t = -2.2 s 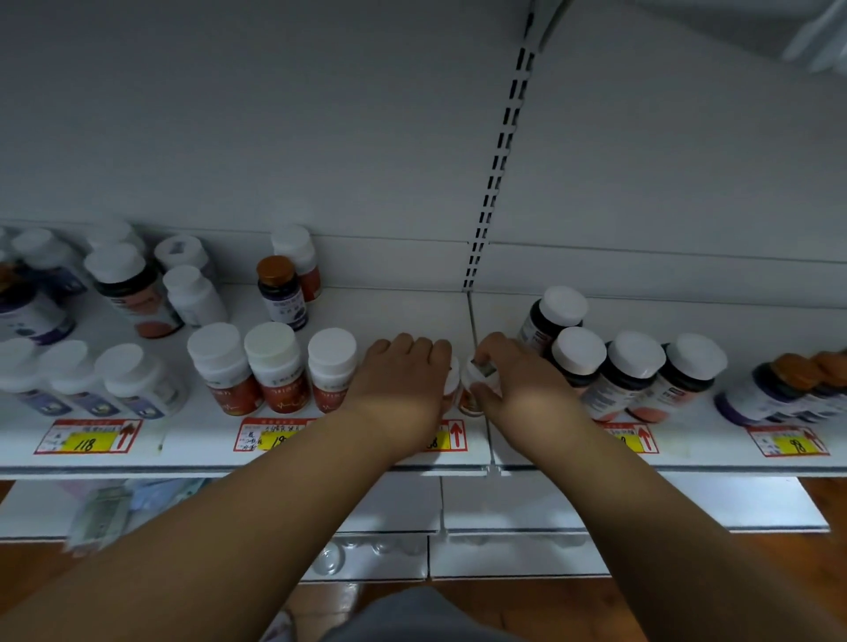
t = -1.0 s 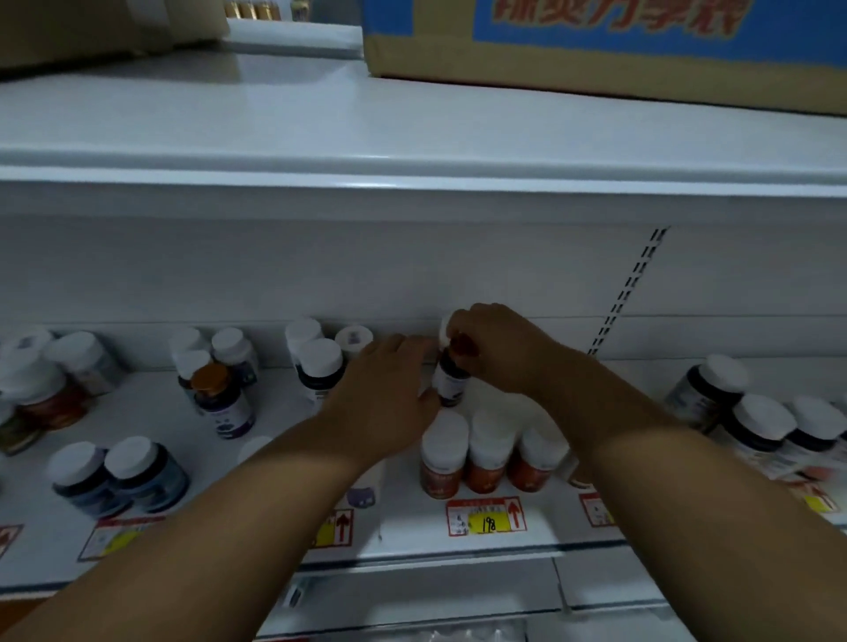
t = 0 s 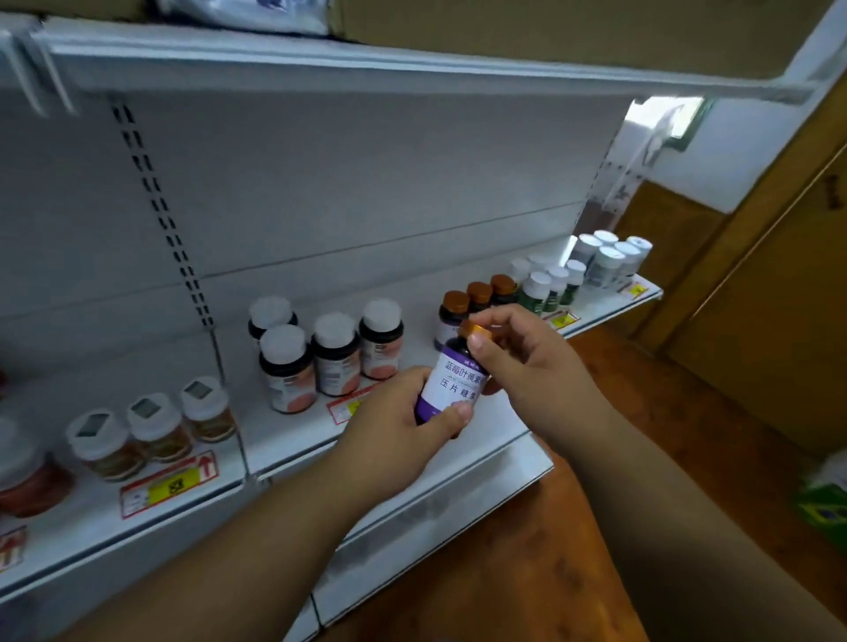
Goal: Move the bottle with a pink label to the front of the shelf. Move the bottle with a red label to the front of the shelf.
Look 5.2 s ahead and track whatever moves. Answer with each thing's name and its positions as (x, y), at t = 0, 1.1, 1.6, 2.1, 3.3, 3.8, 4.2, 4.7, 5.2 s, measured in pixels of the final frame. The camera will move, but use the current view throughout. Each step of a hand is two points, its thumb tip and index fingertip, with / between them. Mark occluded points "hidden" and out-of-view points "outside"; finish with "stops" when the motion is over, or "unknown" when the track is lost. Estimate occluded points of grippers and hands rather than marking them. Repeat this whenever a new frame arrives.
purple-label bottle with orange cap: (454, 376) (440, 283) hidden hidden (429, 306) (429, 306) (429, 306) (435, 284) (439, 284)
left hand: (469, 403)/(460, 383) (466, 322)/(435, 290) (475, 333)/(464, 259) (465, 335)/(447, 293) (456, 309)/(416, 259) (350, 370)/(322, 323) (455, 342)/(434, 306) (469, 324)/(440, 301) (462, 320)/(442, 302)
right hand: (473, 333)/(471, 320) (444, 282)/(445, 273) (482, 312)/(463, 289) (481, 316)/(480, 299) (449, 250)/(437, 257) (359, 263)/(355, 260) (442, 262)/(435, 254) (434, 279)/(427, 274) (435, 278)/(434, 276)

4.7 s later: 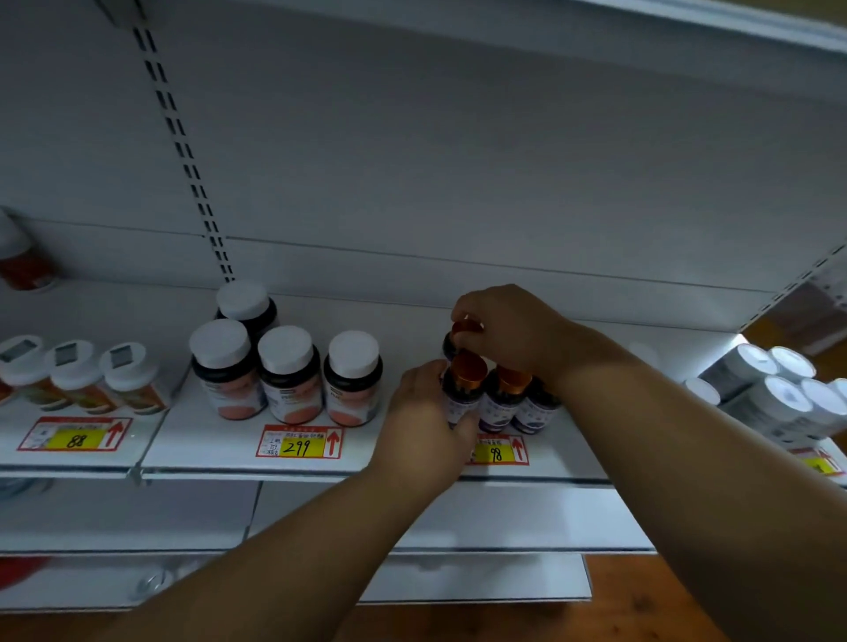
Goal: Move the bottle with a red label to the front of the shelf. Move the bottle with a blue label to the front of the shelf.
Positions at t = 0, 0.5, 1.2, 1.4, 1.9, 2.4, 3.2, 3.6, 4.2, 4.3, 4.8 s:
purple-label bottle with orange cap: (462, 338) (462, 340) (412, 363) (412, 363) hidden hidden hidden hidden hidden hidden hidden
red-label bottle with white cap: (19, 254) (19, 254) (19, 254) (19, 254) (13, 250) outside outside outside outside outside outside
left hand: (471, 412)/(449, 365) (469, 401)/(456, 366) (283, 382)/(275, 333) (17, 362)/(5, 307) outside outside outside outside outside outside outside
right hand: (456, 332)/(455, 320) (457, 332)/(463, 327) (272, 274)/(266, 255) (11, 276)/(7, 247) outside outside outside outside outside outside outside

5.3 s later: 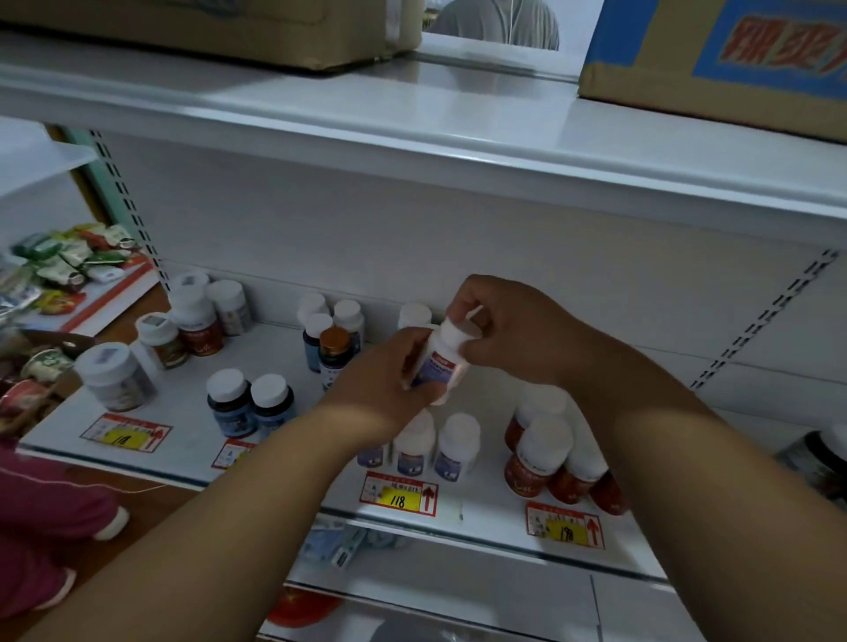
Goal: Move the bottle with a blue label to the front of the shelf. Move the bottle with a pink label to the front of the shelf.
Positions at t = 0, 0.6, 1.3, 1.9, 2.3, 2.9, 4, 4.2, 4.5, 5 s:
small white bottle with blue label: (442, 360) (379, 381) (386, 386) (393, 390) (384, 383) stops
dark bottle with pink label and white cap: (430, 357) (430, 357) (430, 357) (430, 357) (430, 357) (430, 357) (451, 342) (508, 366) (694, 461) outside
left hand: (442, 381)/(436, 334) (380, 413)/(369, 368) (400, 390)/(403, 365) (374, 373)/(387, 356) (382, 382)/(391, 359) (383, 392)/(389, 362) (448, 376)/(446, 323) (493, 391)/(505, 365) (700, 502)/(693, 460) outside
right hand: (460, 348)/(454, 319) (381, 385)/(383, 372) (391, 452)/(405, 406) (399, 365)/(404, 384) (390, 376)/(393, 381) (389, 415)/(416, 404) (471, 276)/(499, 294) (539, 301)/(553, 316) (761, 408)/(760, 411) outside

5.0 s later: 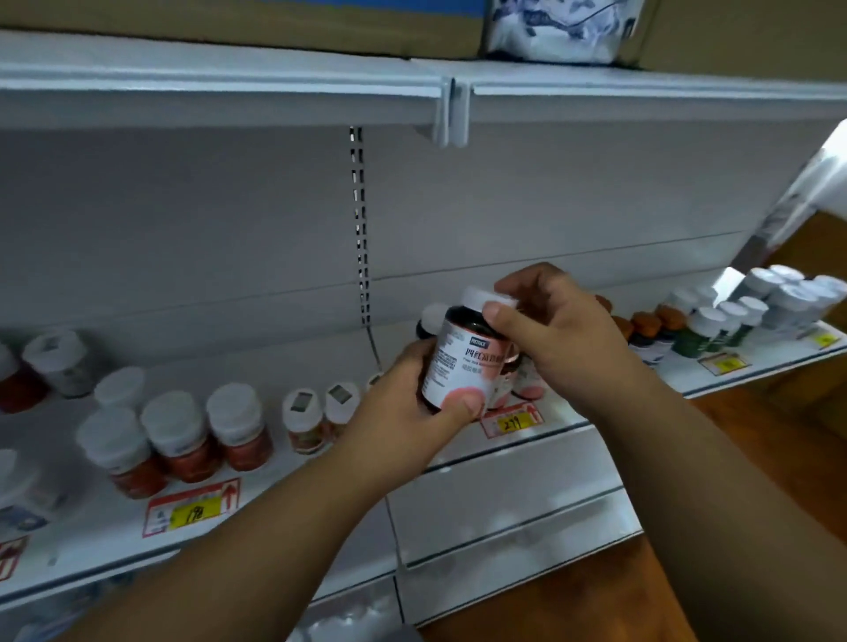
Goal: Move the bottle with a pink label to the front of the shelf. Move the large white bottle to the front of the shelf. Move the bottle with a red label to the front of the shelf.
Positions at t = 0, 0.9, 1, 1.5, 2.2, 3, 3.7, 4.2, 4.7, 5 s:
dark bottle with pink label and white cap: (470, 355) (482, 315) (480, 316) (482, 314) (464, 313) stops
wide white bottle with barcode on cap: (62, 363) (62, 363) (62, 363) (62, 363) (62, 363) (62, 363) (7, 370) outside outside outside
left hand: (481, 395)/(464, 339) (519, 354)/(460, 289) (518, 355)/(463, 289) (523, 356)/(466, 291) (467, 354)/(409, 304) outside outside outside outside outside
right hand: (486, 304)/(495, 290) (478, 314)/(487, 306) (483, 304)/(485, 305) (489, 315)/(490, 303) (457, 283)/(447, 275) outside outside outside outside outside

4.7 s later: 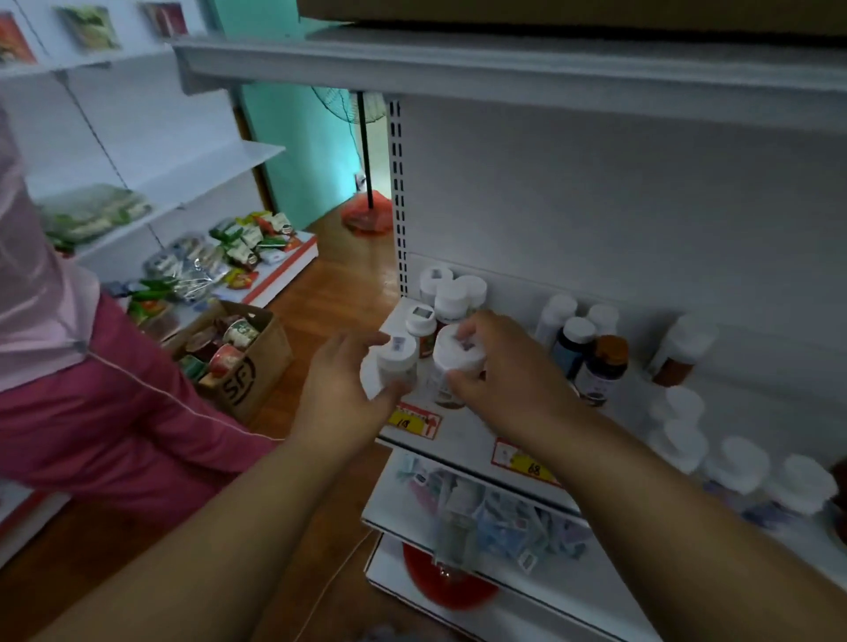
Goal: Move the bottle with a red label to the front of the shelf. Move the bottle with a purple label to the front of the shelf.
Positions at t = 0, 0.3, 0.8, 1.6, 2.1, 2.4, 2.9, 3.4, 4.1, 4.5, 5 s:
wide white bottle with barcode on cap: (455, 367) (433, 377) stops
red-label bottle with white cap: (682, 351) (682, 351) (682, 351) (683, 354) outside outside outside outside outside outside outside
left hand: (406, 382)/(388, 338) (393, 369)/(411, 337) (399, 374)/(409, 334) (614, 371)/(627, 342) outside outside outside outside outside outside (602, 372)/(589, 340)
right hand: (450, 369)/(453, 335) (428, 382)/(428, 363) (424, 379)/(439, 343) (686, 350)/(703, 332) outside outside outside outside outside outside (601, 358)/(607, 340)

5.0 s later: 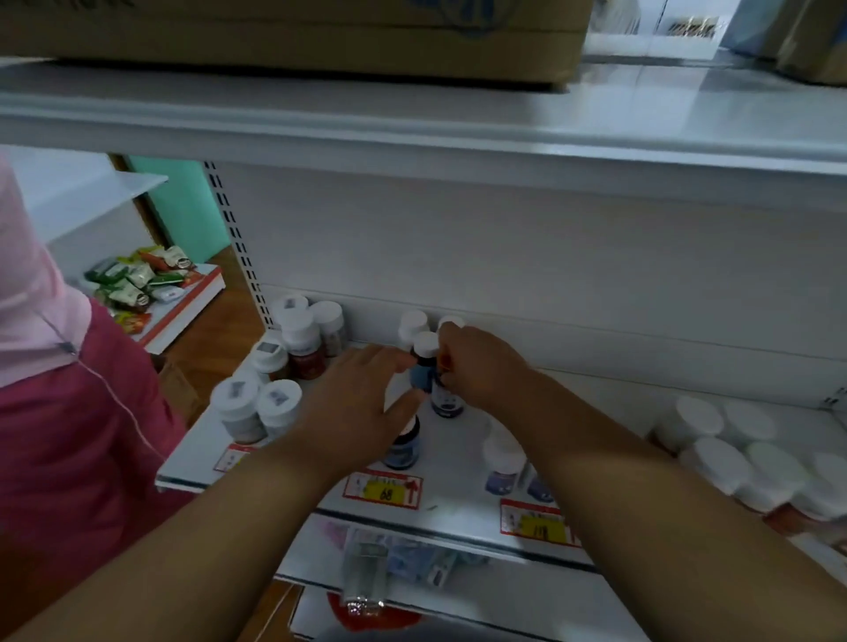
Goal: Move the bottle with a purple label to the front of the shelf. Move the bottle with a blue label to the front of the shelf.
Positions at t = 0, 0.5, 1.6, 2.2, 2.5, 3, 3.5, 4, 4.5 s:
purple-label bottle with orange cap: (449, 385) (551, 397) outside outside outside outside stops
left hand: (418, 388)/(413, 357) (560, 439)/(563, 405) outside outside outside outside outside outside outside
right hand: (442, 370)/(446, 351) (583, 353)/(574, 343) outside outside outside outside outside outside outside

